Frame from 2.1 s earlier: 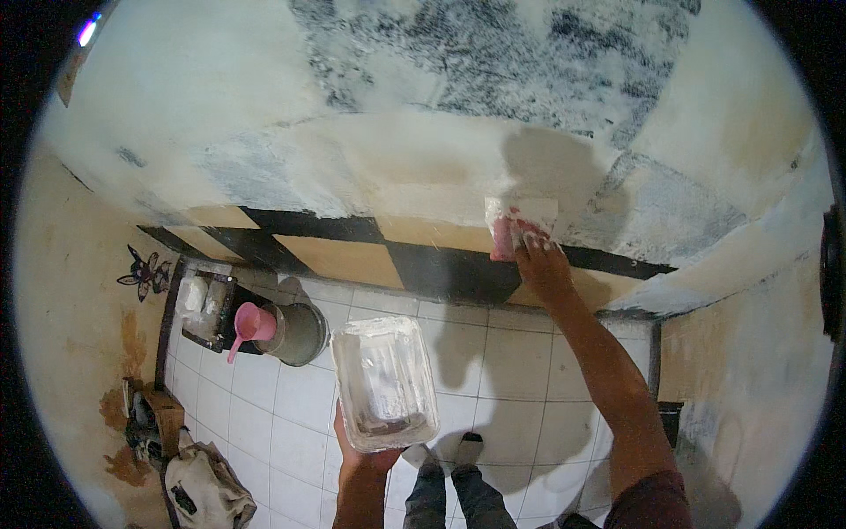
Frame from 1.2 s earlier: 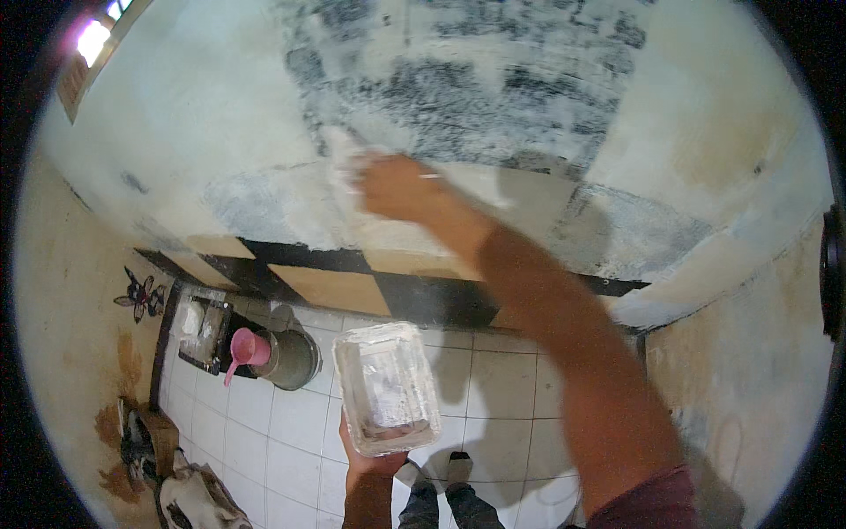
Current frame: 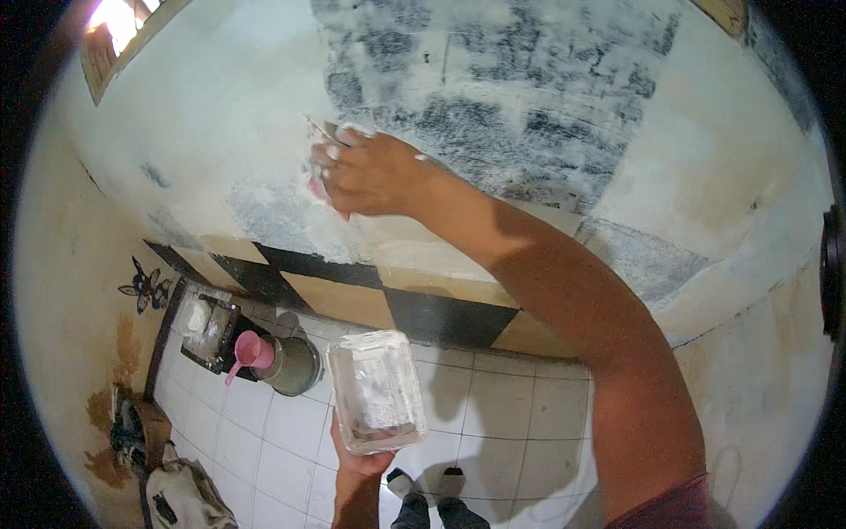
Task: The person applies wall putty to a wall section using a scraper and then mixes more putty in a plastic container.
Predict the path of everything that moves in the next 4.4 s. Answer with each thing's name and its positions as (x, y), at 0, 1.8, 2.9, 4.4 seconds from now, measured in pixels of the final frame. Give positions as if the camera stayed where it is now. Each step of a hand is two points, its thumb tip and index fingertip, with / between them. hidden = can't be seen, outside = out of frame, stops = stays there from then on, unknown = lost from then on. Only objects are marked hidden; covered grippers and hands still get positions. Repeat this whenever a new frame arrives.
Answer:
rectangular plastic putty container: (377, 391) (385, 399) (375, 376) (370, 370)
red putty scraper: (321, 161) (466, 367) (430, 370) (416, 353)
left hand: (344, 403)/(372, 385) (353, 403)/(379, 385) (345, 378)/(369, 361) (333, 373)/(361, 362)
right hand: (363, 199)/(349, 182) (495, 370)/(482, 362) (460, 349)/(456, 338) (424, 339)/(432, 352)

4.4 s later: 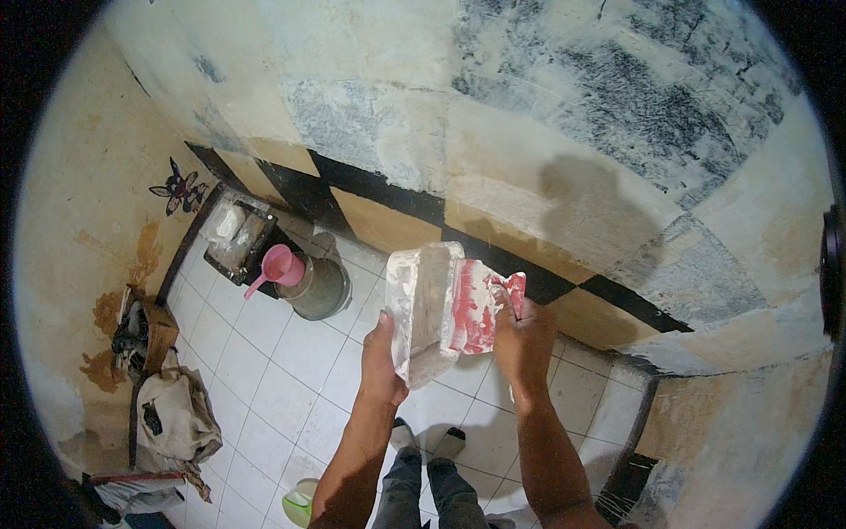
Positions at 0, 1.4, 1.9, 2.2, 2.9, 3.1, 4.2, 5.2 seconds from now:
rectangular plastic putty container: (424, 315) (425, 331) (420, 344) (407, 349) (401, 371) (388, 381) (199, 356) (117, 225)
red putty scraper: (484, 307) (564, 287) (642, 148) (631, 157) (529, 100) (612, 186) (378, 277) (234, 186)
left hand: (382, 310)/(414, 303) (386, 331)/(422, 322) (381, 343)/(418, 332) (370, 349)/(404, 337) (352, 374)/(397, 356) (338, 385)/(388, 370) (162, 349)/(207, 346) (106, 234)/(118, 217)
right hand: (498, 294)/(501, 311) (590, 300)/(587, 285) (634, 193)/(634, 169) (622, 217)/(627, 197) (535, 147)/(546, 123) (609, 213)/(615, 188) (387, 310)/(417, 269) (242, 181)/(251, 182)

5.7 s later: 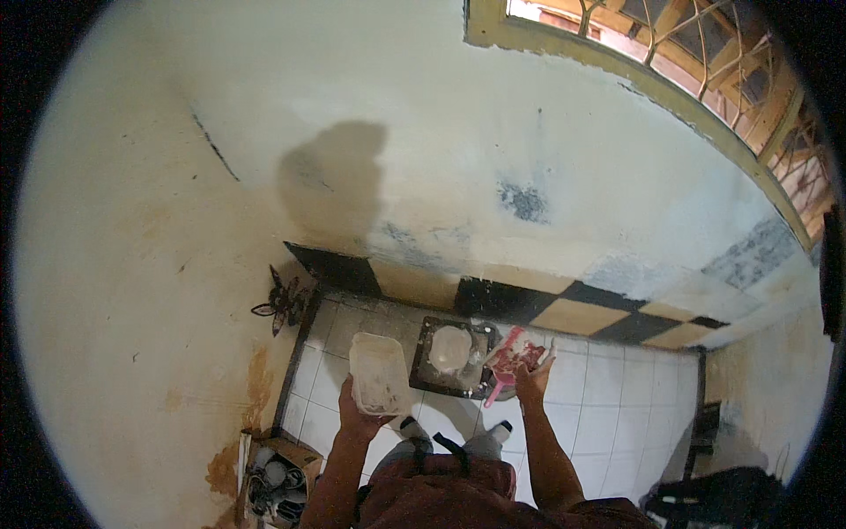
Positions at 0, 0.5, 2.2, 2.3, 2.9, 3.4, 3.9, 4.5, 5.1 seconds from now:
rectangular plastic putty container: (379, 374) (397, 351) (409, 348) (410, 349) (410, 353) (416, 352) stops
red putty scraper: (516, 357) (492, 383) (458, 355) (458, 354) (466, 353) (456, 353) (451, 352) (458, 360) (460, 349)
left hand: (348, 376)/(379, 367) (371, 347)/(395, 345) (388, 347)/(400, 341) (389, 347)/(401, 341) (389, 351)/(402, 347) (394, 350)/(407, 346) stops
right hand: (524, 360)/(551, 340) (501, 383)/(504, 382) (467, 359)/(466, 352) (468, 357)/(468, 349) (473, 359)/(477, 357) (463, 356)/(465, 354) (460, 353)/(463, 348) (469, 363)/(466, 362) (471, 355)/(469, 352)

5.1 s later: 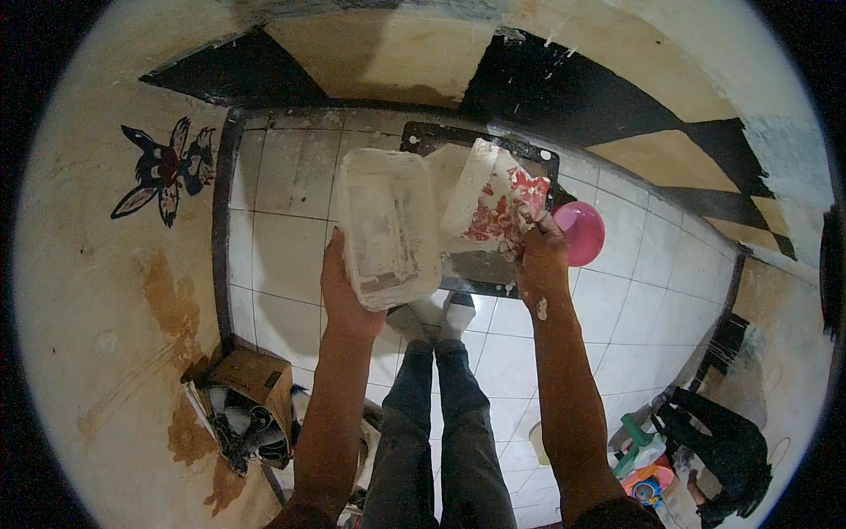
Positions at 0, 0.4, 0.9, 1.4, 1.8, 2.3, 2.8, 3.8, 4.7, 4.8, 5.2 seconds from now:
rectangular plastic putty container: (389, 229) (405, 226) (391, 226) (377, 217) (377, 215) (364, 217) (363, 225) (372, 222) (403, 229) (403, 229) (411, 238)
red putty scraper: (493, 198) (456, 222) (475, 207) (491, 211) (491, 212) (487, 223) (498, 201) (493, 212) (478, 225) (489, 216) (472, 227)
left hand: (334, 233)/(368, 212) (352, 226)/(386, 205) (337, 232)/(374, 208) (323, 229)/(356, 203) (325, 225)/(357, 200) (316, 231)/(346, 205) (313, 239)/(345, 211) (320, 237)/(350, 210) (348, 235)/(384, 211) (349, 236)/(382, 211) (355, 239)/(385, 220)
right hand: (519, 216)/(513, 205) (477, 247)/(481, 242) (500, 228)/(498, 226) (516, 219)/(512, 220) (525, 210)/(514, 205) (519, 219)/(518, 231) (513, 210)/(516, 215) (519, 220)/(509, 212) (492, 251)/(500, 243) (506, 243)/(506, 242) (490, 241)/(495, 235)

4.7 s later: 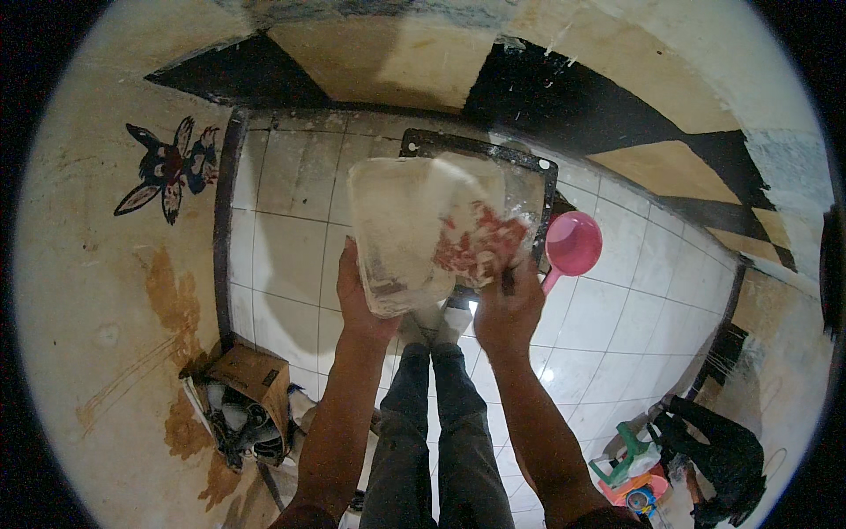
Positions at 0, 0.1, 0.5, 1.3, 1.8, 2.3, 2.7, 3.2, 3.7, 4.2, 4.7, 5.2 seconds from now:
rectangular plastic putty container: (400, 237) (400, 237) (408, 246) (430, 229) (446, 225) (454, 225) (454, 229) (455, 228) (455, 229) (453, 230) (448, 234) (439, 231)
red putty scraper: (473, 235) (485, 227) (468, 237) (493, 225) (507, 223) (510, 219) (504, 219) (504, 218) (505, 216) (513, 226) (512, 225) (505, 230)
pink water dipper: (574, 243) (574, 243) (574, 243) (578, 243) (637, 259) (625, 268) (607, 264) (596, 253) (597, 250) (661, 286) (643, 267) (595, 242)
left hand: (346, 241)/(382, 219) (347, 242)/(380, 218) (353, 245)/(383, 227) (378, 233)/(409, 214) (399, 227)/(427, 212) (408, 228)/(439, 210) (410, 230)/(438, 215) (409, 230)/(437, 219) (408, 234)/(441, 221) (409, 238)/(438, 222) (399, 243)/(433, 220) (389, 242)/(422, 217)
right hand: (486, 262)/(494, 254) (501, 254)/(501, 253) (486, 251)/(491, 246) (557, 267)/(552, 278) (615, 332)/(604, 323) (574, 374)/(564, 362) (561, 372)/(553, 362) (553, 371)/(551, 359) (553, 377)/(555, 359) (575, 380)/(572, 366) (575, 308)/(574, 309) (556, 274)/(555, 279)

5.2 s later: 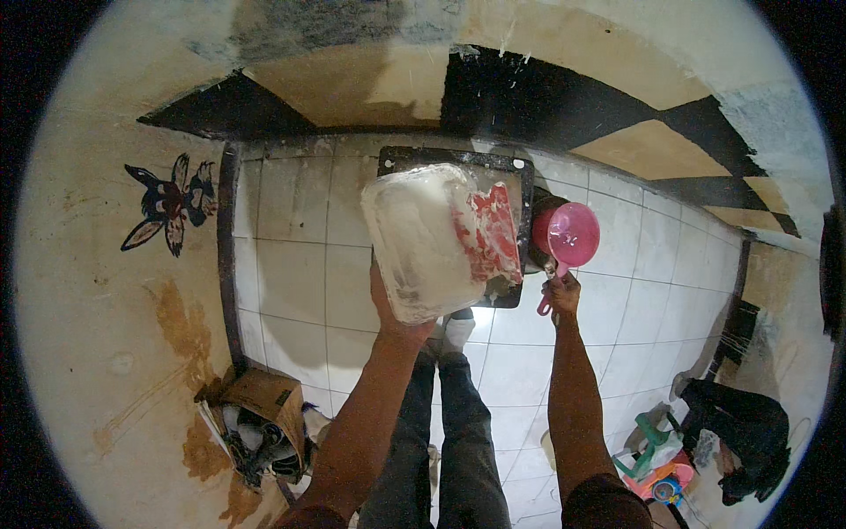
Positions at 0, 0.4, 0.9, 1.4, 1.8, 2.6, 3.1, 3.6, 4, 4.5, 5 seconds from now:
rectangular plastic putty container: (422, 242) (424, 245) (402, 254) (426, 245) (424, 250) (423, 237) (427, 237) (430, 239) stops
red putty scraper: (485, 234) (483, 233) (467, 247) (490, 240) (472, 238) (424, 241) (419, 238) (431, 234) (420, 241) stops
pink water dipper: (568, 234) (563, 238) (545, 238) (531, 240) stops
left hand: (376, 256)/(406, 230) (382, 258)/(411, 232) (363, 274)/(396, 245) (384, 260)/(415, 237) (378, 266)/(409, 239) (379, 252)/(407, 223) (381, 251)/(411, 219) (382, 255)/(411, 224) (384, 254)/(411, 221) (412, 259)/(422, 219) (381, 260)/(409, 223)
right hand: (550, 273)/(550, 278) (542, 282)/(551, 276) (534, 280)/(543, 276) (566, 279)/(582, 282) (474, 251)/(486, 251) (434, 266)/(443, 265) (433, 264)/(438, 264) (442, 260)/(446, 253) (433, 266)/(444, 262) (433, 269)/(442, 268) (430, 267)/(445, 270)

